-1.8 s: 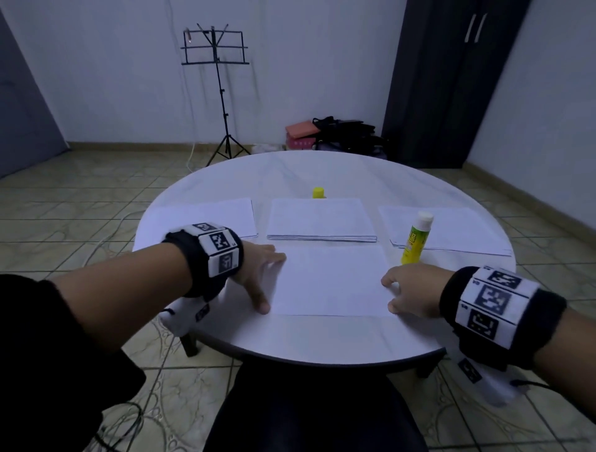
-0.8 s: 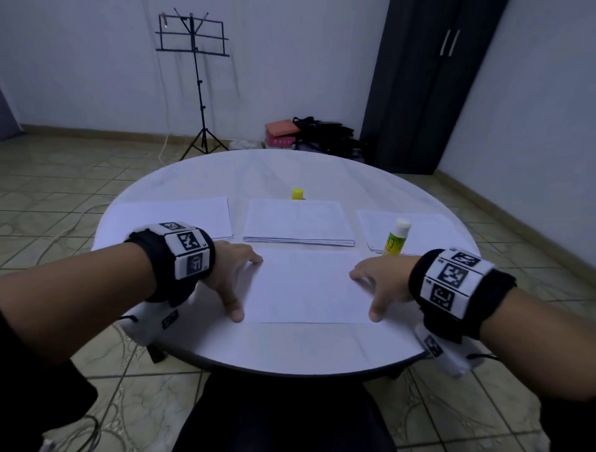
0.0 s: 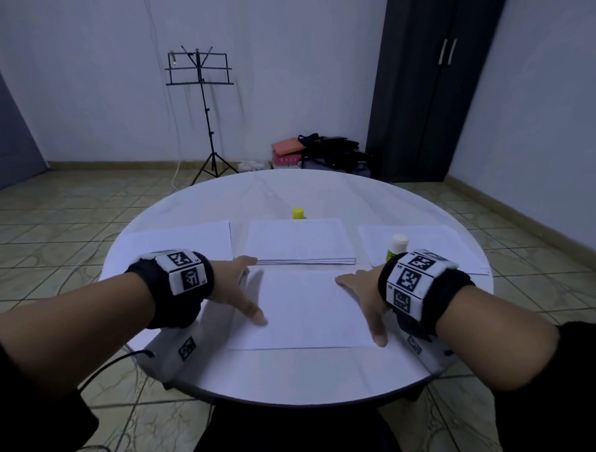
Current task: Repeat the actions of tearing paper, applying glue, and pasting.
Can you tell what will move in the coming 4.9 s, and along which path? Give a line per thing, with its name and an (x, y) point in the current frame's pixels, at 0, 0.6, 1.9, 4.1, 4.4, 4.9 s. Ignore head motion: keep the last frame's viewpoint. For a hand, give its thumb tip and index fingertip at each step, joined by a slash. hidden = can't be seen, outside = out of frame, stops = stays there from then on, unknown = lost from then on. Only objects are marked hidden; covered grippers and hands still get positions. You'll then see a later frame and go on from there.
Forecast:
white paper sheet: (303, 308) (305, 309) (299, 242) (269, 225) stops
left hand: (271, 324)/(252, 259) (244, 315)/(257, 291) (268, 266)/(252, 238) (379, 248)/(379, 208) (377, 242)/(379, 218) (376, 236)/(380, 235)
right hand: (387, 342)/(339, 277) (379, 343)/(344, 272) (324, 269)/(338, 253) (418, 282)/(423, 274) (424, 264)/(422, 260) (430, 268)/(433, 273)

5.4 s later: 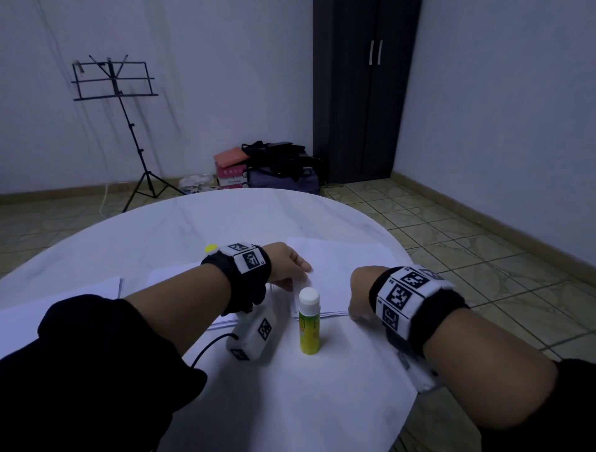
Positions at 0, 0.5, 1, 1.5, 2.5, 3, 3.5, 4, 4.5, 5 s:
white paper sheet: (343, 271) (338, 271) (337, 265) (340, 262) (337, 262) (342, 260) (341, 260) (344, 270) (343, 261) (326, 255)
left hand: (302, 278)/(307, 274) (305, 291)/(314, 285) (304, 282)/(311, 281) (317, 264)/(322, 276) (326, 249)/(325, 273) (324, 261)/(320, 275) (323, 264)/(317, 275) (306, 290)/(317, 279) (302, 294)/(315, 283) (283, 277)/(291, 254)
right hand: (357, 305)/(364, 305) (350, 310)/(365, 298) (330, 299)/(351, 296) (323, 311)/(339, 294) (335, 289)/(344, 286) (363, 273)/(371, 281) (376, 275)/(376, 272) (354, 312)/(349, 319) (363, 297)/(353, 263) (360, 300)/(360, 278)

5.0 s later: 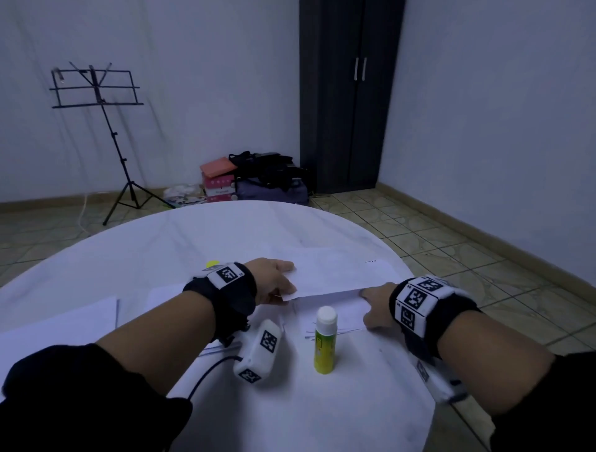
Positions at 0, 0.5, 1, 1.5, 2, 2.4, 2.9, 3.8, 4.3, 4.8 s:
yellow glue stick: (325, 339) (325, 339) (319, 337) (193, 352) (156, 367) (258, 348) outside (282, 377) (316, 350) (332, 345)
white paper sheet: (335, 271) (222, 318) outside outside outside outside outside outside outside outside
left hand: (291, 294)/(295, 269) (171, 331)/(190, 299) outside/(145, 416) outside/(159, 432) outside/(160, 430) outside/(142, 416) outside/(140, 446) outside/(159, 407) outside/(148, 395) outside/(134, 403)
right hand: (367, 315)/(365, 292) (337, 375)/(337, 314) (309, 336)/(319, 333) (181, 363)/(201, 362) (133, 360)/(171, 358) (240, 339)/(268, 348) outside (264, 367)/(294, 368) (322, 363)/(322, 362) (325, 379)/(339, 344)

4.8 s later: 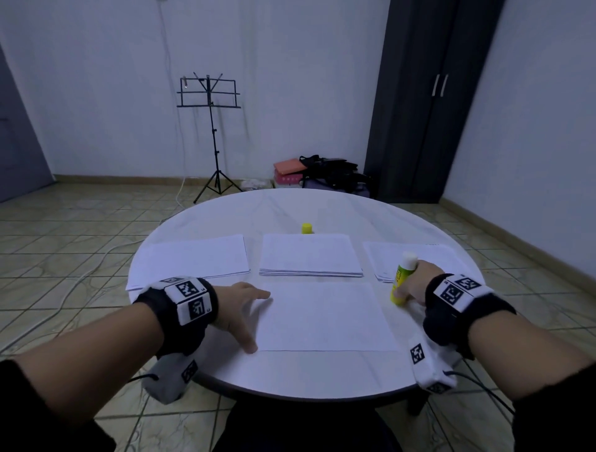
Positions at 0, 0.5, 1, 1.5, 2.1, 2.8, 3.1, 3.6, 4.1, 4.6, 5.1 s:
white paper sheet: (323, 316) (285, 324) (285, 324) (285, 324) (285, 324) (285, 324) (285, 324) (285, 324) (285, 324) hidden hidden
white paper sheet: (191, 259) (191, 259) (191, 259) (188, 257) (187, 251) (186, 243) (194, 248) (239, 243) (319, 293) (325, 307) (324, 310)
left hand: (255, 348)/(267, 288) (236, 294)/(233, 273) (160, 263)/(153, 243) (161, 273)/(151, 237) (169, 252)/(163, 254) (166, 251)/(165, 254) (173, 257)/(170, 258) (191, 275)/(189, 272) (263, 324)/(265, 233) (270, 341)/(279, 318) (268, 342)/(273, 320)
right hand: (395, 301)/(406, 285) (314, 304)/(338, 310) (226, 269)/(234, 268) (222, 273)/(231, 273) (221, 278)/(229, 274) (227, 246)/(233, 237) (242, 248)/(243, 247) (297, 266)/(302, 263) (378, 326)/(390, 326) (385, 337)/(397, 336) (388, 340)/(398, 339)

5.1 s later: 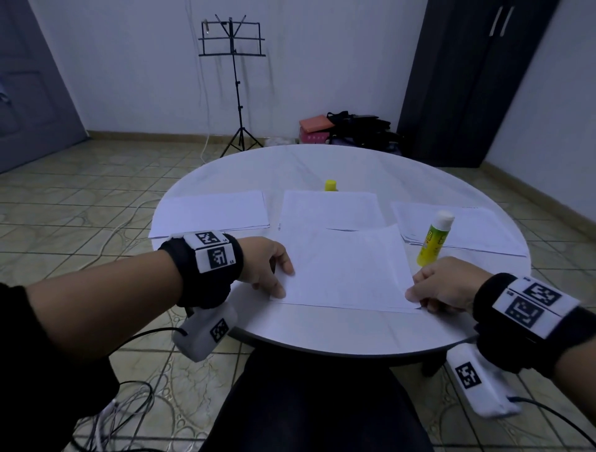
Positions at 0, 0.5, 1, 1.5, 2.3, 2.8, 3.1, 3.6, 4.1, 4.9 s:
white paper sheet: (345, 267) (344, 268) (346, 268) (347, 269) (345, 272) (375, 275) (373, 275) (346, 274) (321, 265) (345, 274)
left hand: (285, 295)/(291, 274) (286, 297)/(291, 275) (286, 296)/(292, 275) (286, 296)/(293, 275) (285, 297)/(287, 277) (385, 293)/(370, 241) (371, 304)/(365, 253) (278, 304)/(284, 249) (279, 308)/(290, 253) (285, 297)/(284, 241)
right hand: (410, 302)/(423, 302) (411, 301)/(424, 300) (413, 302)/(427, 301) (412, 303)/(422, 305) (408, 299)/(400, 269) (405, 301)/(401, 279) (405, 300)/(402, 279) (410, 297)/(398, 280) (276, 286)/(277, 266) (408, 309)/(401, 274)

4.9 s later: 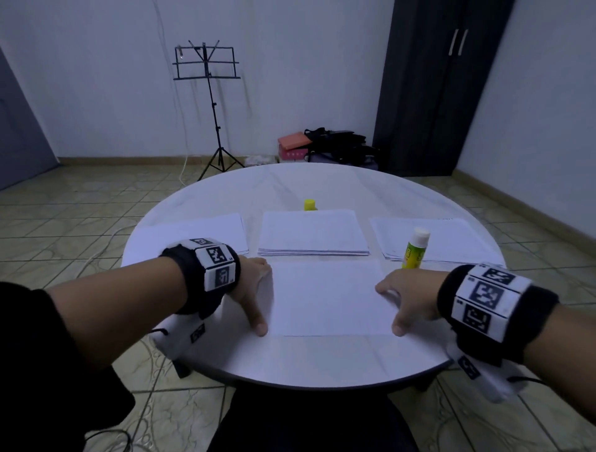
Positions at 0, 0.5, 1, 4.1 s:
white paper sheet: (328, 297) (325, 293) (310, 258) (288, 211)
left hand: (267, 327)/(264, 266) (275, 287)/(281, 253) (260, 257)/(269, 233) (389, 229)/(387, 197)
right hand: (394, 330)/(384, 292) (396, 324)/(370, 286) (358, 282)/(367, 280) (452, 248)/(457, 247)

